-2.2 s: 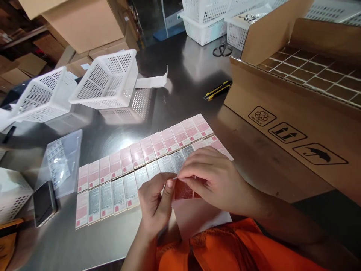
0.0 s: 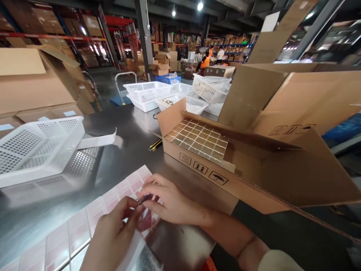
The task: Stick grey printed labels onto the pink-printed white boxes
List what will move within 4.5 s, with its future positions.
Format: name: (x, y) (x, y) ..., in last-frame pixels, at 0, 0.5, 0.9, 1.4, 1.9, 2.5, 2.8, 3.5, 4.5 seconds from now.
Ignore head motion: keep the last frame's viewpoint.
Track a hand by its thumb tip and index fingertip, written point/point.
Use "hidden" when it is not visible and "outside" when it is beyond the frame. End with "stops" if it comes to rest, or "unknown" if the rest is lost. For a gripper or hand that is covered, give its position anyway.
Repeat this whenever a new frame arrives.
white label backing sheet: (138, 254) (138, 254) (134, 255) outside outside outside outside outside outside
grey printed label: (146, 215) (143, 213) (143, 203) (145, 187) (144, 193) (146, 201) stops
grey printed label: hidden hidden hidden outside outside outside outside stops
left hand: (143, 204)/(140, 212) (140, 206)/(136, 209) (140, 206)/(136, 200) (128, 199)/(127, 190) (144, 205)/(143, 217) (147, 212)/(148, 228) (147, 213)/(150, 227) (147, 213)/(148, 229) (147, 214)/(145, 229)
right hand: (146, 203)/(136, 199) (145, 199)/(149, 193) (148, 192)/(150, 193) (152, 177)/(156, 176) (146, 184)/(150, 182) (145, 190)/(149, 191) stops

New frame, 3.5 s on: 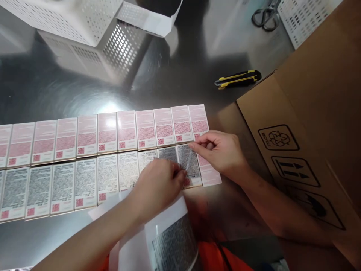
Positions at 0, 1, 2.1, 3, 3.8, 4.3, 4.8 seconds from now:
white label backing sheet: (161, 235) (162, 235) (139, 247) outside (138, 234) outside outside
grey printed label: (188, 161) (189, 161) (196, 182) stops
grey printed label: (174, 245) (173, 243) (147, 228) hidden hidden (229, 183) (223, 184)
grey printed label: hidden hidden (175, 255) hidden (166, 213) outside outside
left hand: (183, 170)/(178, 188) (181, 170)/(174, 186) (113, 141)/(118, 167) (140, 211)/(146, 216) (137, 173)/(135, 159) (213, 190)/(199, 180) (221, 184)/(198, 159)
right hand: (191, 143)/(194, 148) (191, 143)/(195, 149) (163, 230)/(164, 187) (165, 218)/(154, 234) unknown

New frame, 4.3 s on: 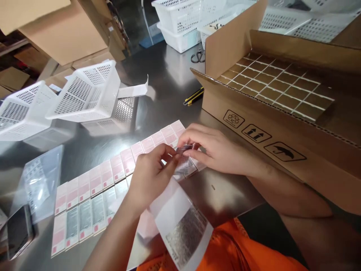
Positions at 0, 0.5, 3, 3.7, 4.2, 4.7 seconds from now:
white label backing sheet: (178, 220) (183, 219) hidden (144, 230) (169, 218) (174, 208)
grey printed label: (184, 149) (182, 150) hidden (147, 166) (178, 162) (182, 155)
pink-printed white box: (199, 163) (199, 163) (201, 159) (204, 155) (198, 155) (198, 155)
left hand: (179, 156)/(175, 156) (178, 150)/(172, 147) unknown
right hand: (189, 151)/(180, 150) (186, 138)/(189, 137) (198, 171)/(202, 145) (202, 151)/(199, 144) (194, 143)/(192, 138) (184, 143)/(187, 147)

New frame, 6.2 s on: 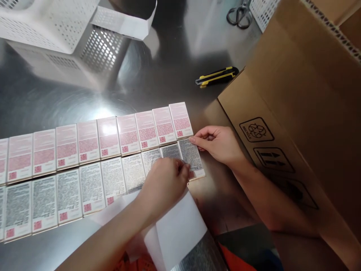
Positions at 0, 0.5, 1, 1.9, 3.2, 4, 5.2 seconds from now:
white label backing sheet: (178, 233) (175, 234) (173, 235) (177, 222) (148, 191) (156, 190) hidden
grey printed label: (191, 155) (190, 155) (189, 155) (185, 142) stops
grey printed label: (200, 256) (200, 255) (200, 255) outside (116, 222) (123, 212) hidden
pink-printed white box: (192, 159) (192, 159) (192, 159) (192, 158) (189, 146) stops
left hand: (187, 164)/(189, 180) (187, 164)/(189, 179) (187, 165)/(189, 179) (190, 176)/(182, 193) (89, 211)/(98, 205) (105, 207)/(109, 205) unknown
right hand: (187, 138)/(193, 140) (188, 138)/(192, 139) (187, 138)/(192, 140) (188, 135)/(197, 122) (114, 219)/(118, 203) (145, 203)/(125, 213) unknown

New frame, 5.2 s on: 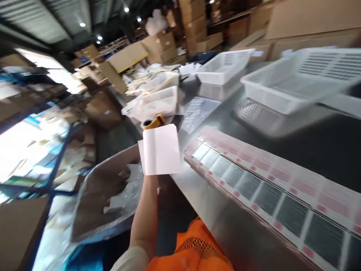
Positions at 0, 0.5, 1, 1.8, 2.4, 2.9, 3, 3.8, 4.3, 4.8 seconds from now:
grey printed label: hidden hidden (223, 154) (196, 147) stops

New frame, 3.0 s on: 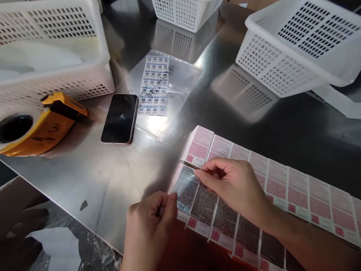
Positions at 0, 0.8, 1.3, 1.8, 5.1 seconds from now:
right hand: (197, 171)/(201, 180) (197, 171)/(200, 180) (200, 170)/(210, 168) (195, 168)/(208, 164) unknown

